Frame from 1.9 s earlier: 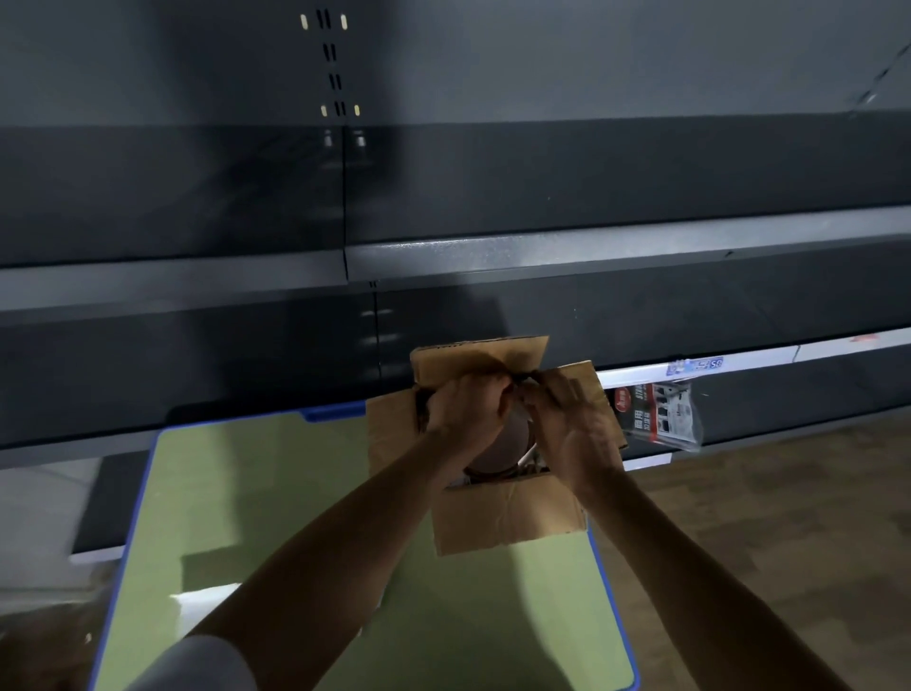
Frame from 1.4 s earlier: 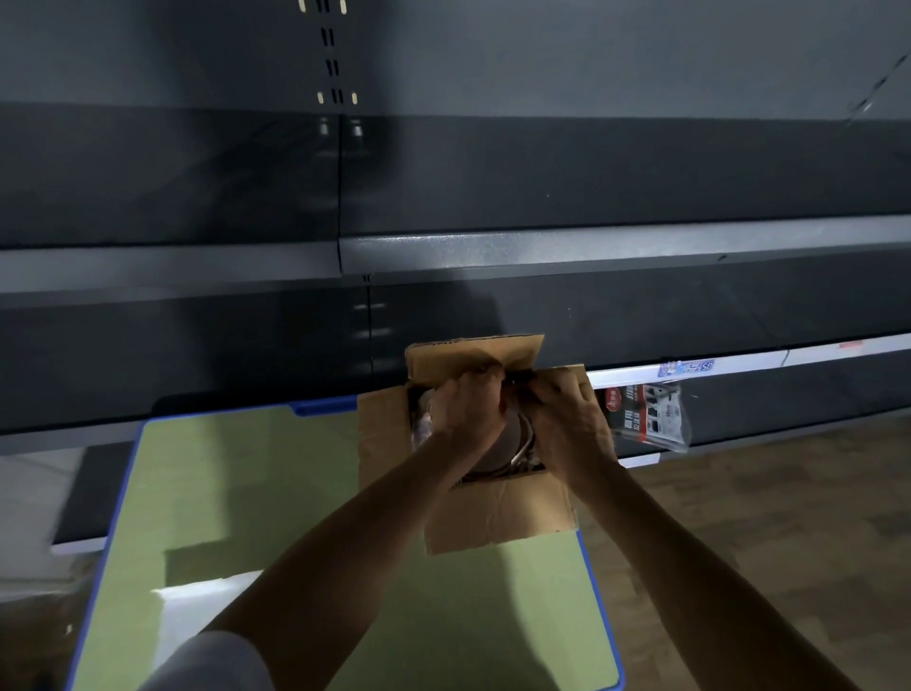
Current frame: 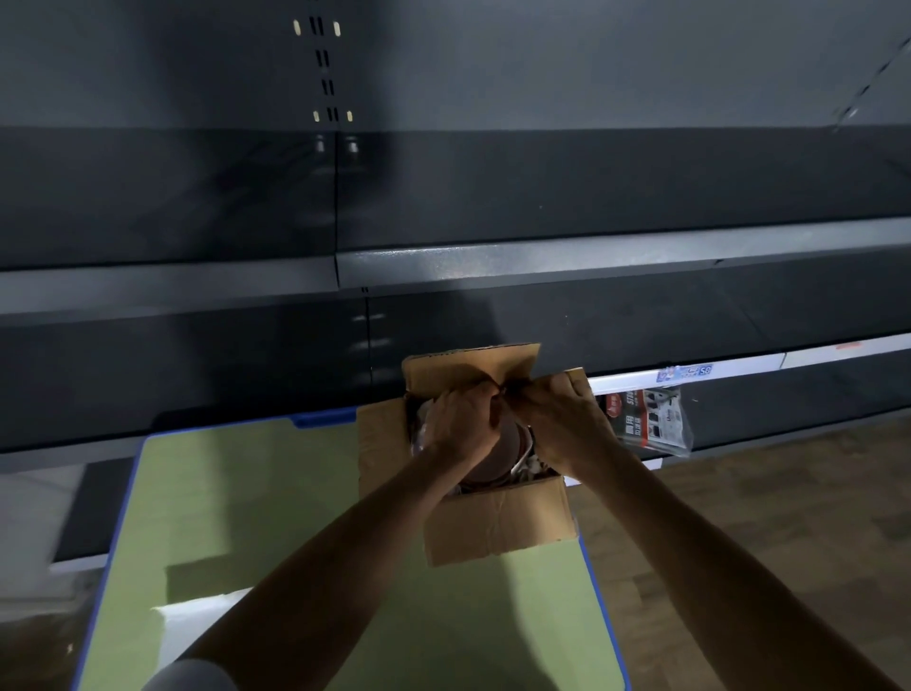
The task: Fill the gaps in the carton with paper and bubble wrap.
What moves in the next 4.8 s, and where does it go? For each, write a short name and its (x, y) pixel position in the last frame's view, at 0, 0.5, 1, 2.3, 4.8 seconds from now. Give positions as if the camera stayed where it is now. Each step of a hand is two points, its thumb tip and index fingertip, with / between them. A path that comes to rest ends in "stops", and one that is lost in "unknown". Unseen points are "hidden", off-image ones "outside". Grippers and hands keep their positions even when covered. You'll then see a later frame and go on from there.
crumpled white paper wad: hidden hidden hidden (357, 587) (526, 425)
left hand: (499, 394)/(499, 394) (499, 405)/(502, 382) (504, 426)/(516, 391) (370, 605)/(336, 535) (532, 403)/(530, 393)
right hand: (538, 434)/(510, 405) (540, 455)/(521, 425) (535, 449)/(520, 422) (365, 604)/(371, 544) (538, 440)/(531, 407)

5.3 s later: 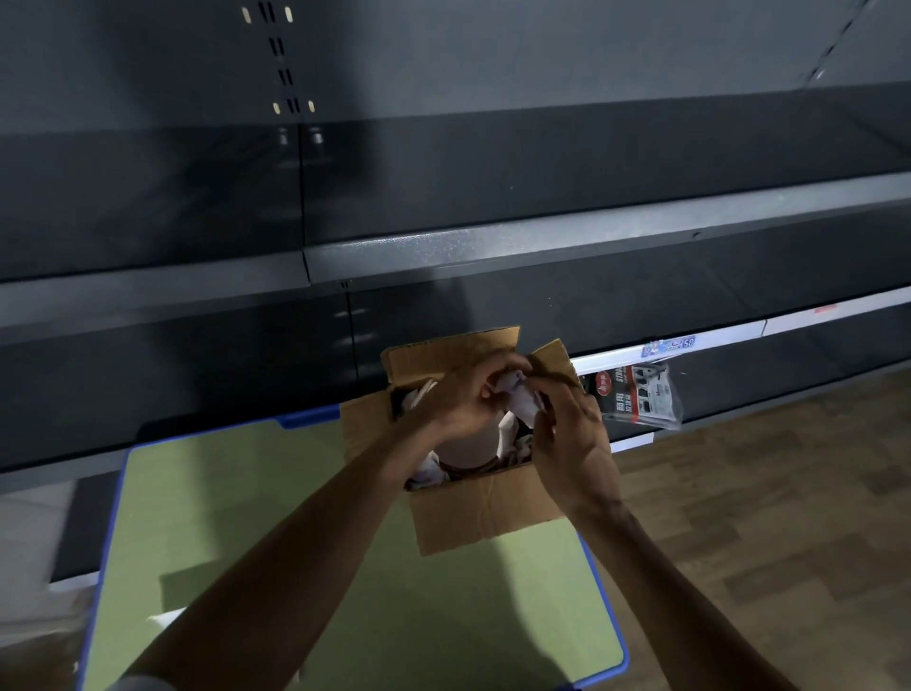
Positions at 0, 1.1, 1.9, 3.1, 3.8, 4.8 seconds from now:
crumpled white paper wad: (520, 398) (521, 398) (514, 413) stops
left hand: (517, 394)/(527, 369) (506, 385)/(532, 380) (505, 402)/(517, 406) (503, 431)/(514, 395) (510, 421)/(511, 398) (284, 464)/(299, 437)
right hand: (550, 411)/(529, 384) (538, 430)/(520, 380) (520, 457)/(509, 418) (527, 477)/(525, 439) (544, 472)/(513, 451) (400, 476)/(367, 453)

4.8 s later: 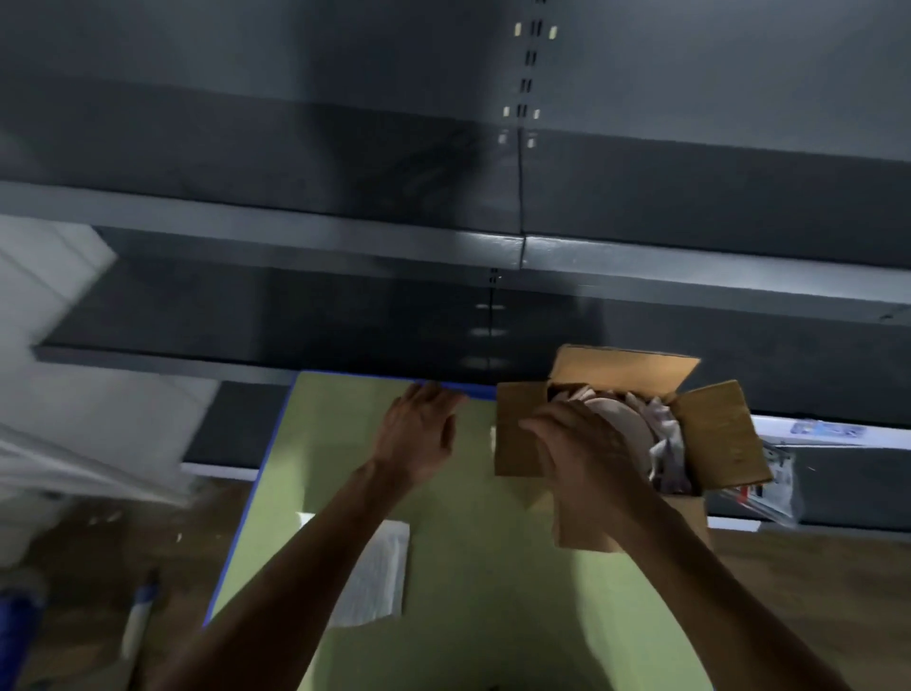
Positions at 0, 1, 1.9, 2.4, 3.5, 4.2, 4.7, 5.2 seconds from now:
small crumpled paper ball: (492, 436) (505, 445) (487, 446) (496, 409) (567, 400) (554, 398) (564, 394) (554, 392)
left hand: (445, 420)/(460, 400) (501, 457)/(508, 417) (490, 451)/(490, 433) (502, 413)/(494, 399) (570, 429)/(566, 397) (567, 440)/(570, 398) (562, 446)/(564, 409) (568, 451)/(566, 413)
right hand: (549, 463)/(524, 432) (536, 453)/(534, 455) (533, 464)/(523, 454) (528, 436)/(536, 390) (595, 413)/(572, 385) (578, 412)/(564, 406) (593, 390)/(580, 376) (591, 412)/(554, 404)

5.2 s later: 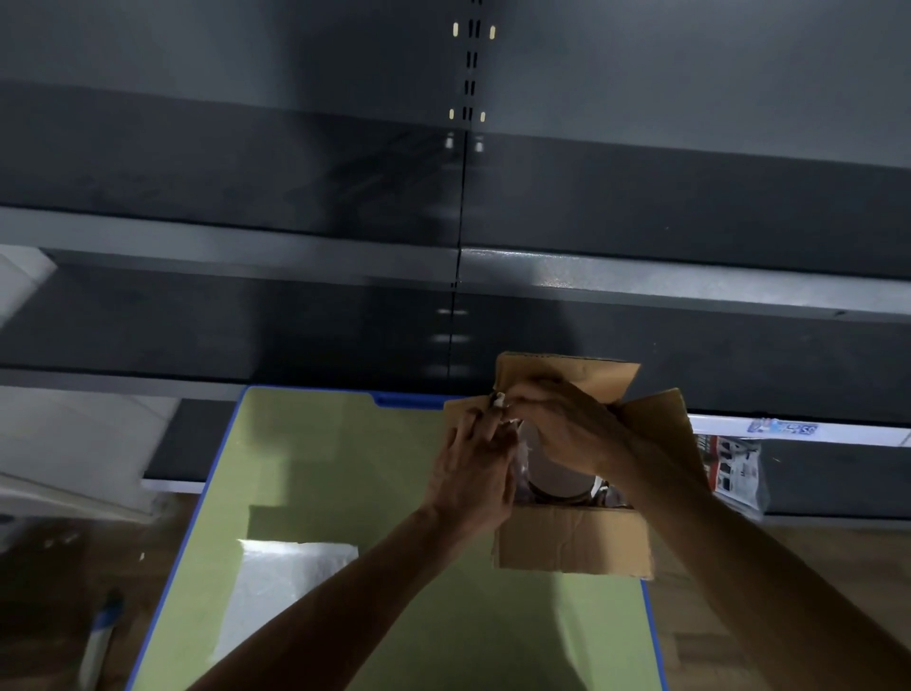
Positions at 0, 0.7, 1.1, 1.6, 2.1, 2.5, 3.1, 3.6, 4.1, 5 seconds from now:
white bubble wrap sheet: (282, 593) (282, 593) (282, 593) (291, 603) (357, 590) (490, 542) (623, 441) (584, 462) (574, 460) (567, 450)
left hand: (513, 468)/(513, 428) (516, 476)/(518, 434) (351, 489)/(361, 462) (303, 552)/(309, 527) (369, 497)/(379, 497) (451, 464)/(446, 454) (520, 429)/(552, 414) (553, 502)/(562, 457) (551, 470)/(547, 416) (541, 487)/(542, 405)
right hand: (539, 425)/(501, 418) (514, 446)/(497, 420) (430, 491)/(393, 465) (372, 556)/(356, 527) (417, 525)/(401, 508) (539, 447)/(535, 437) (650, 445)/(625, 425) (587, 520)/(586, 467) (573, 487)/(592, 433) (567, 473)/(574, 409)

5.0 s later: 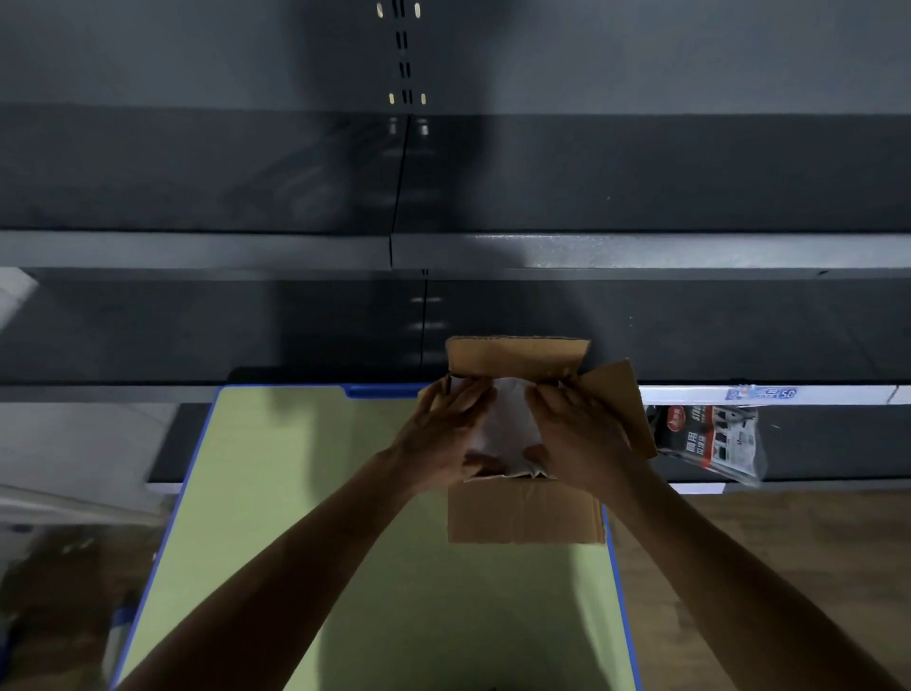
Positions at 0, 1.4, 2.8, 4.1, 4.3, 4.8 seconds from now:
white bubble wrap sheet: (505, 429) (512, 452) (503, 423) (503, 435) (512, 435) (514, 438)
left hand: (495, 467)/(494, 386) (466, 415)/(478, 366) (480, 449)/(464, 386) (480, 441)/(480, 397) (487, 455)/(479, 385) (471, 467)/(485, 386)
right hand: (522, 452)/(527, 388) (552, 423)/(534, 387) (491, 449)/(485, 395) (523, 466)/(513, 398) (541, 468)/(541, 398) (566, 466)/(549, 413)

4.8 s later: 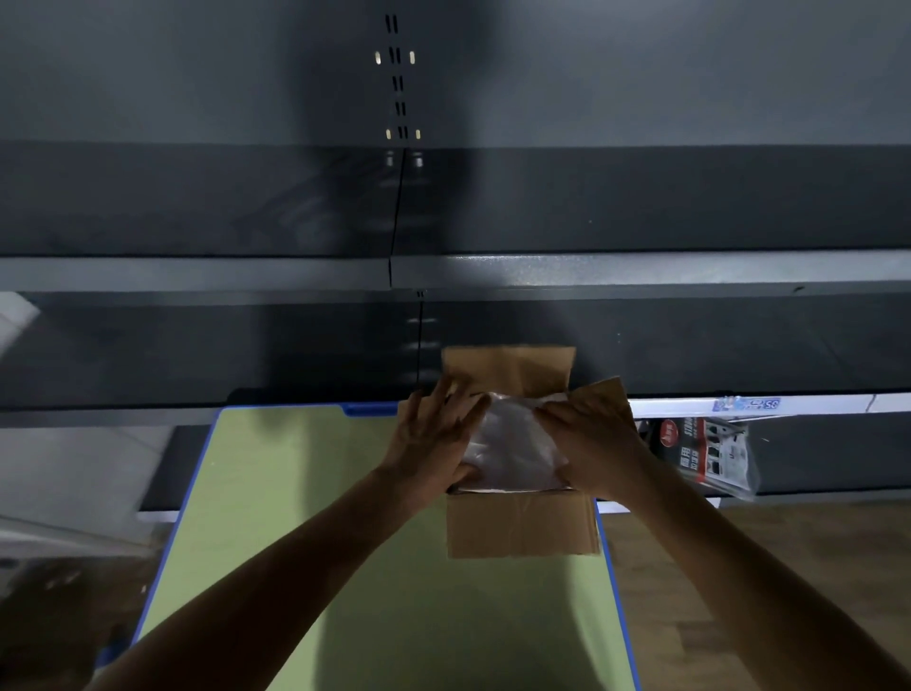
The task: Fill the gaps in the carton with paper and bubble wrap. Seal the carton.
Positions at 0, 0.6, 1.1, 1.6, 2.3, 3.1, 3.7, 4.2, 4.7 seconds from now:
brown cardboard carton: (517, 453) (517, 453) (517, 453) (517, 458) (518, 457) (520, 478) (517, 476) (513, 463) (513, 459)
white bubble wrap sheet: (510, 443) (515, 449) (526, 457) (525, 447) (525, 447) (525, 447) hidden hidden hidden
left hand: (469, 478)/(480, 399) (474, 482)/(494, 419) (470, 478)/(497, 429) (449, 430)/(439, 412) (548, 464)/(533, 417) (529, 514)/(524, 451) (527, 494)/(519, 442) (506, 450)/(496, 403) (524, 486)/(493, 410)
right hand: (560, 474)/(542, 423) (567, 481)/(550, 438) (574, 484)/(556, 434) (570, 443)/(553, 406) (550, 466)/(539, 412) (542, 474)/(538, 437) (523, 482)/(518, 437) (539, 457)/(538, 417) (533, 435)/(542, 403)

